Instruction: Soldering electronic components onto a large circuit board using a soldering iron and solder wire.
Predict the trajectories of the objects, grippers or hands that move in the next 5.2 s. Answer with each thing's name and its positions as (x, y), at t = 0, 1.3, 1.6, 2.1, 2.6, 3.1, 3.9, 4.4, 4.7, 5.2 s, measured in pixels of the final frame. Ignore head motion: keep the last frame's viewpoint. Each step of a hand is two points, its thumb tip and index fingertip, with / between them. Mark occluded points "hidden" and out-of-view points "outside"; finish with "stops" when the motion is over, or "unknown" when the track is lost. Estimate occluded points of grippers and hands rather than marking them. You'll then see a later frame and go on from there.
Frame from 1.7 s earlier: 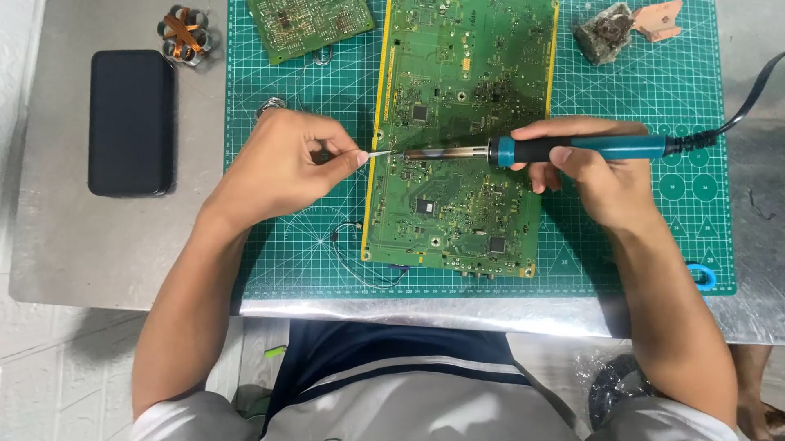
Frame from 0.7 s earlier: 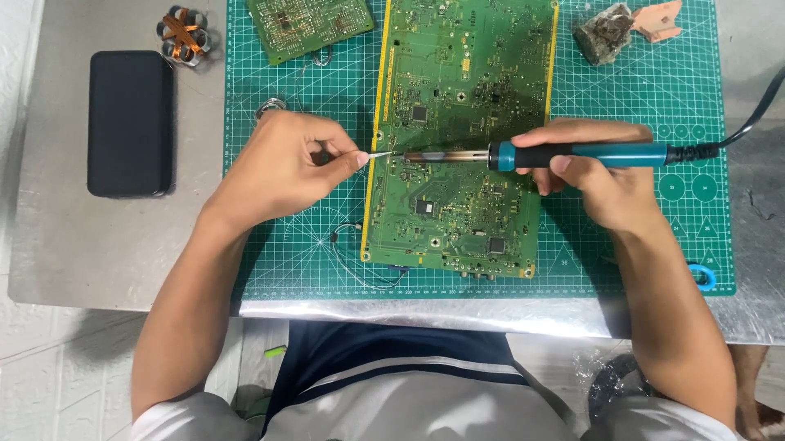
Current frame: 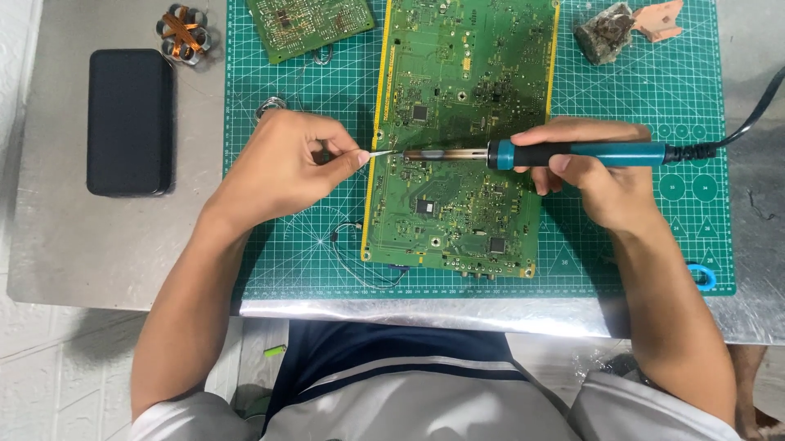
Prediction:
teal and black soldering iron: (538, 154) (537, 156) (538, 155) (537, 154) (538, 154) (539, 154) (545, 154) (575, 148) stops
right hand: (546, 153)/(517, 140) (548, 156)/(515, 142) (548, 154)/(517, 142) (547, 152)/(516, 140) (550, 152)/(518, 140) (551, 152)/(518, 140) (557, 153)/(524, 142) (595, 148)/(561, 131) stops

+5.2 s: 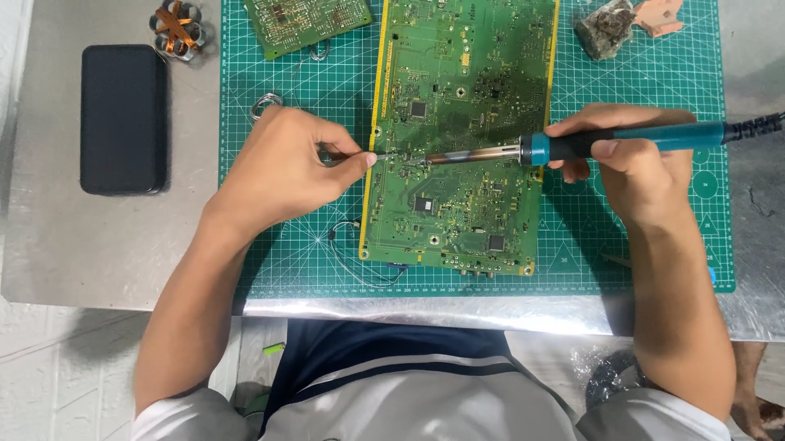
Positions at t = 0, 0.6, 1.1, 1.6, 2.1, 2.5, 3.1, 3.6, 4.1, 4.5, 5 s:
teal and black soldering iron: (573, 146) (575, 148) (578, 149) (559, 149) (578, 144) (578, 145) (552, 147) (539, 152) (536, 157) (534, 171) (532, 195)
metal tweezers: (365, 157) (373, 156) (369, 154) (364, 152) (377, 136) (372, 139) (366, 143) stops
left hand: (373, 156)/(360, 178) (372, 155)/(329, 179) (366, 158)/(382, 152) (362, 152)/(320, 186) (360, 143)/(334, 133) (364, 143)/(338, 145) (351, 145)/(323, 173) (358, 143)/(331, 178) stops
right hand: (593, 143)/(559, 130) (594, 146)/(559, 130) (597, 144)/(562, 131) (572, 144)/(540, 133) (596, 141)/(562, 128) (595, 141)/(561, 128) (566, 144)/(534, 131) (552, 149)/(518, 139) (547, 157)/(515, 143) (543, 177)/(516, 164) (532, 192)/(508, 207)

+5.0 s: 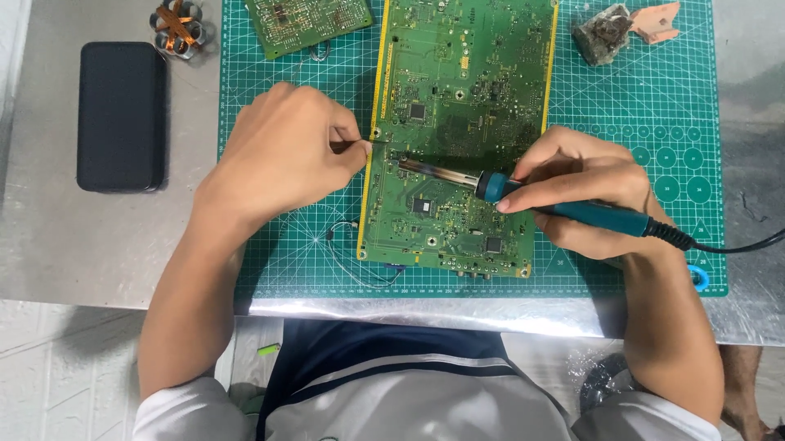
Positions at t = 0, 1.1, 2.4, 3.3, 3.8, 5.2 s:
teal and black soldering iron: (530, 197) (532, 175) stops
metal tweezers: (364, 143) (359, 145) (361, 151) (362, 152) (361, 152) (296, 102)
left hand: (361, 146)/(332, 177) (358, 146)/(334, 178) (362, 152)/(330, 186) (361, 153)/(329, 186) (361, 153)/(333, 185) (296, 103)/(294, 111)
right hand: (529, 195)/(506, 209) (542, 184)/(517, 169) (540, 180)/(516, 166) (539, 176)/(515, 164) (536, 177)/(513, 166) (537, 182)/(512, 173)

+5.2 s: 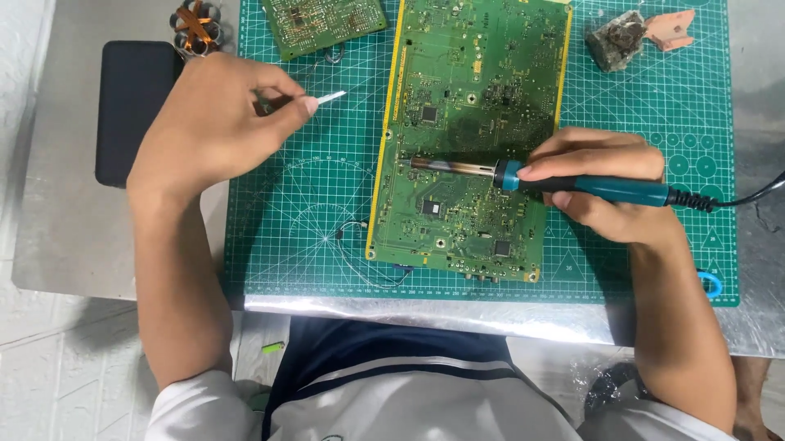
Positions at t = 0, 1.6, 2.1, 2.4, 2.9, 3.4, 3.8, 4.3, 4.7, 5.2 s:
teal and black soldering iron: (542, 180) hidden hidden hidden (639, 138) (546, 167) (537, 169) (538, 170) (537, 173) (536, 176)
metal tweezers: (313, 102) hidden hidden hidden (373, 145) (367, 149) (367, 150) (368, 148) (362, 135) (360, 132)
left hand: (313, 103)/(311, 111) (554, 130)/(542, 147) (559, 128)/(548, 148) (527, 123)/(545, 120) (344, 135)/(369, 139) (334, 143)/(365, 144) (333, 142)/(367, 143) (335, 144)/(367, 142) (353, 137)/(360, 134) (350, 136)/(359, 131)

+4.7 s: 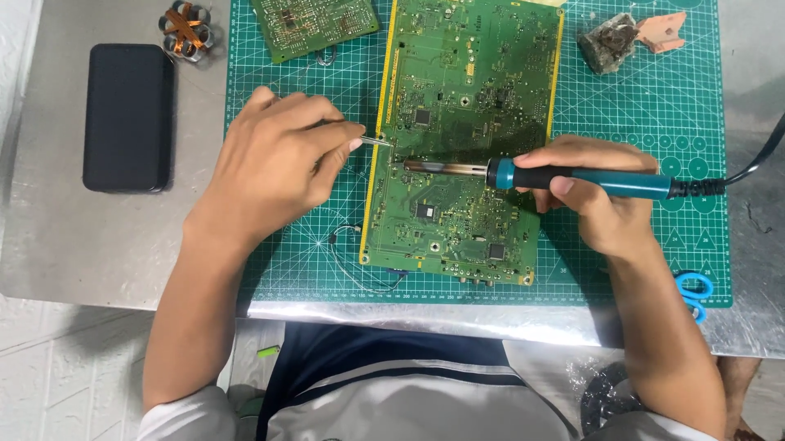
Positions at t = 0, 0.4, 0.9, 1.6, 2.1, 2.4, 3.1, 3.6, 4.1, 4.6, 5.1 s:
teal and black soldering iron: (537, 176) (536, 180) (533, 181) (550, 178) (547, 178) (547, 177) (546, 178) (555, 178) (566, 174) (570, 173) (575, 172)
metal tweezers: (362, 138) (359, 136) (356, 129) (359, 160) (360, 158) (361, 159) (359, 158) (363, 161) (374, 163) (380, 159) hidden
left hand: (352, 141)/(359, 138) (349, 140)/(358, 135) (350, 135)/(355, 128) (358, 159)/(359, 165) (359, 158)/(360, 163) (361, 160)/(360, 162) (355, 157)/(356, 163) (367, 161)/(363, 164) (375, 162)/(358, 170) (381, 160)/(356, 175) (352, 181)/(355, 195)
right hand: (549, 174)/(520, 164) (548, 178)/(519, 166) (542, 180)/(516, 167) (565, 173)/(535, 161) (559, 174)/(531, 162) (562, 174)/(533, 161) (559, 174)/(531, 163) (570, 175)/(539, 162) (582, 174)/(552, 159) (583, 171)/(555, 157) (591, 168)/(562, 153)

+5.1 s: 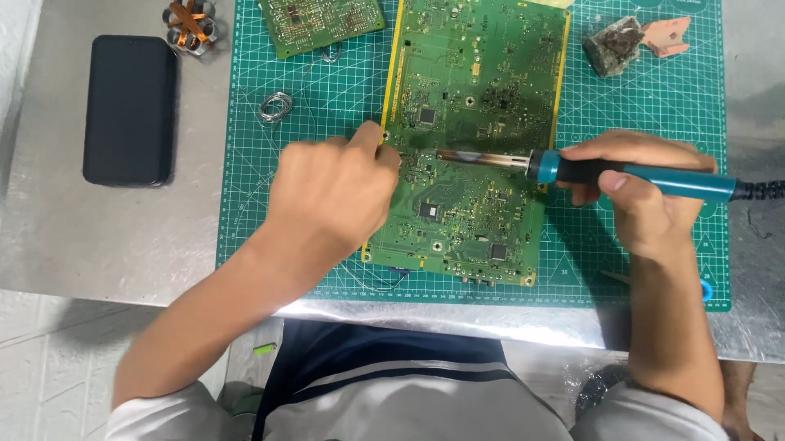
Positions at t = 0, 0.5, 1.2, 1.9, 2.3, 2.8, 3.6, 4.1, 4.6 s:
teal and black soldering iron: (583, 172) (627, 154) (704, 123) (642, 140) (637, 138) (592, 157) (543, 170) (540, 177) (540, 178)
left hand: (357, 176)/(360, 191) (359, 149)/(379, 164) (381, 171)/(402, 175) (365, 161)/(316, 162) (365, 160)/(355, 194) (357, 155)/(370, 170) (354, 155)/(360, 167) stops
right hand: (599, 168)/(569, 152) (650, 149)/(617, 131) (732, 126)/(688, 101) (663, 139)/(633, 118) (658, 138)/(627, 118) (611, 155)/(582, 140) (557, 166)/(529, 155) (552, 177)/(524, 165) (552, 177)/(524, 166)

